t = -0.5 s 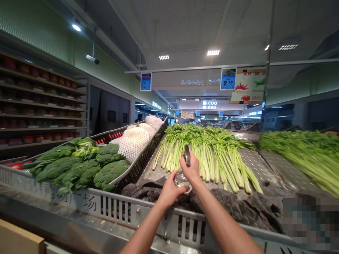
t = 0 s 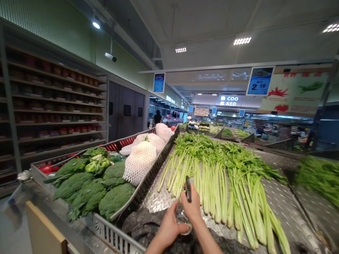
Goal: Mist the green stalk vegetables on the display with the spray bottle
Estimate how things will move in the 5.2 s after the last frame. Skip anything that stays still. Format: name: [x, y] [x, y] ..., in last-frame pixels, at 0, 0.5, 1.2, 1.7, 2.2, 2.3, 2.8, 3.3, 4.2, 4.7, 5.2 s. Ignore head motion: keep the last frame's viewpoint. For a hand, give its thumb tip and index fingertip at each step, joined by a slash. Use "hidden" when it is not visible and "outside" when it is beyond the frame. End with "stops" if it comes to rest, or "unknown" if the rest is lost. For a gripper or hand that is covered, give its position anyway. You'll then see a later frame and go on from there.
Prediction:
clear spray bottle with black nozzle: [186, 207] [188, 182] [194, 182] [197, 182] [195, 181] [194, 179] [192, 178] [194, 172] [206, 177] [218, 180] [224, 182]
right hand: [184, 190]/[183, 186] [187, 169]/[187, 167] [192, 167]/[192, 167] [189, 171]/[194, 169] [193, 175]/[198, 163] [201, 171]/[203, 165] [202, 183]/[198, 177] [196, 186]/[202, 174] [212, 187]/[213, 177] [226, 189]/[225, 181] [234, 192]/[233, 184]

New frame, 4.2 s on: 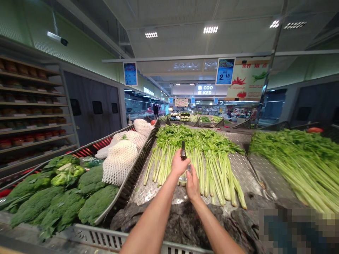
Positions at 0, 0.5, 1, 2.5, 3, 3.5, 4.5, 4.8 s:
clear spray bottle with black nozzle: [184, 164] [194, 164] [198, 165] [221, 172] [225, 172] [224, 175] [216, 171] [212, 172]
left hand: [187, 160]/[186, 154] [197, 159]/[196, 154] [203, 160]/[201, 154] [226, 164]/[224, 159] [233, 166]/[229, 158] [229, 169]/[227, 160] [222, 164]/[220, 159] [217, 166]/[215, 158]
right hand: [188, 171]/[190, 163] [199, 170]/[199, 164] [205, 171]/[205, 164] [232, 176]/[227, 168] [238, 177]/[232, 169] [236, 178]/[230, 170] [228, 175]/[222, 167] [224, 175]/[219, 168]

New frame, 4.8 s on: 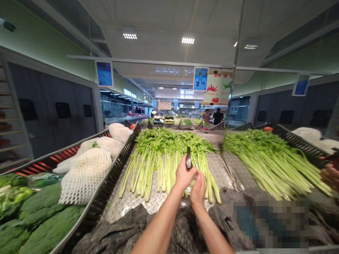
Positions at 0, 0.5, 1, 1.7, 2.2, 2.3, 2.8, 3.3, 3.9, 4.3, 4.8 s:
clear spray bottle with black nozzle: [189, 175] [184, 174] [173, 172] [165, 170] [162, 170] [162, 171] [165, 175] [154, 173] [149, 176] [148, 176] [155, 175]
left hand: [194, 168]/[192, 160] [187, 167]/[185, 160] [176, 164]/[176, 158] [169, 163]/[167, 157] [168, 163]/[163, 155] [168, 164]/[164, 156] [169, 167]/[167, 160] [159, 164]/[157, 160] [153, 166]/[151, 161] [152, 167]/[150, 162] [159, 166]/[156, 159]
right hand: [200, 176]/[196, 170] [193, 175]/[189, 169] [183, 171]/[179, 167] [163, 179]/[170, 166] [161, 182]/[168, 167] [161, 183]/[168, 168] [163, 187]/[170, 170] [153, 186]/[160, 168] [147, 189]/[155, 170] [145, 190]/[153, 171] [152, 187]/[161, 169]

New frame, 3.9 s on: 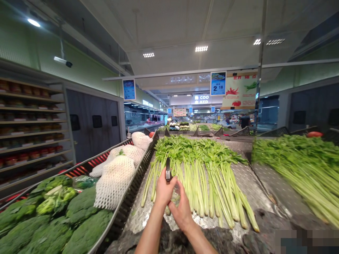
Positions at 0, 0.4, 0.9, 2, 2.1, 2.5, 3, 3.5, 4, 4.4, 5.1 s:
clear spray bottle with black nozzle: [171, 186] [170, 187] [177, 186] [190, 185] [191, 185] [200, 190] [207, 193] [212, 194] [221, 194] [224, 194] [240, 201]
left hand: [175, 176]/[172, 170] [174, 177]/[172, 171] [181, 176]/[178, 169] [194, 177]/[189, 168] [196, 177]/[191, 168] [204, 181]/[200, 174] [211, 183]/[207, 175] [217, 185]/[212, 176] [225, 185]/[220, 177] [228, 186]/[224, 178] [244, 193]/[239, 183]
right hand: [170, 200]/[177, 181] [168, 201]/[175, 181] [175, 199]/[183, 180] [188, 200]/[195, 181] [189, 200]/[196, 181] [197, 204]/[205, 186] [204, 206]/[212, 188] [210, 208]/[218, 189] [219, 209]/[226, 191] [222, 209]/[230, 192] [238, 216]/[245, 199]

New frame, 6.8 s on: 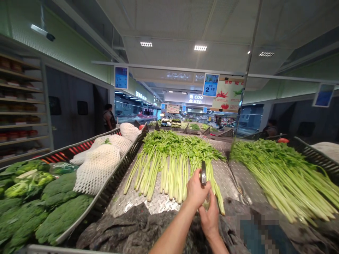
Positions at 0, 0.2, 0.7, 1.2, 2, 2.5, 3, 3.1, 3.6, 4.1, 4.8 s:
clear spray bottle with black nozzle: [203, 189] [201, 189] [193, 187] [184, 185] [175, 184] [167, 183] [161, 181] [160, 181] [155, 181] [150, 183] [152, 183]
left hand: [208, 182]/[201, 170] [205, 181]/[199, 169] [197, 180]/[192, 170] [188, 178]/[183, 169] [179, 175]/[174, 166] [171, 174]/[166, 165] [164, 173]/[159, 164] [163, 173]/[160, 165] [158, 173]/[154, 164] [153, 174]/[149, 166] [155, 174]/[152, 167]
right hand: [200, 202]/[208, 187] [198, 201]/[206, 186] [190, 200]/[198, 186] [180, 198]/[188, 183] [171, 196]/[180, 180] [163, 196]/[172, 179] [156, 196]/[166, 179] [155, 196]/[165, 179] [150, 195]/[160, 178] [145, 197]/[155, 179] [147, 197]/[157, 180]

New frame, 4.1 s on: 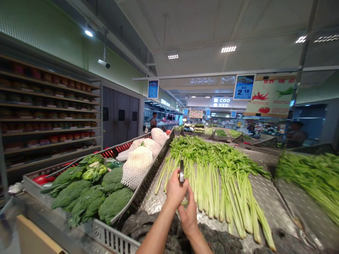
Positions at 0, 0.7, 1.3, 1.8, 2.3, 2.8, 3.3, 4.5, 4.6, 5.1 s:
clear spray bottle with black nozzle: [183, 188] [184, 188] [190, 187] [187, 194] [199, 215] [203, 219] [212, 222] [221, 232] [222, 232] outside
left hand: [186, 179]/[181, 170] [188, 180]/[183, 172] [194, 179]/[188, 169] [191, 188]/[189, 181] [205, 210]/[201, 198] [211, 217]/[204, 200] [225, 226]/[217, 206] [232, 236]/[224, 213] [233, 236]/[225, 212] outside/[253, 234]
right hand: [179, 201]/[187, 184] [181, 201]/[189, 186] [185, 201]/[194, 185] [182, 208]/[192, 191] [195, 231]/[204, 211] [197, 236]/[208, 215] [211, 238]/[218, 218] [232, 238]/[226, 225] [233, 240]/[227, 226] outside/[252, 246]

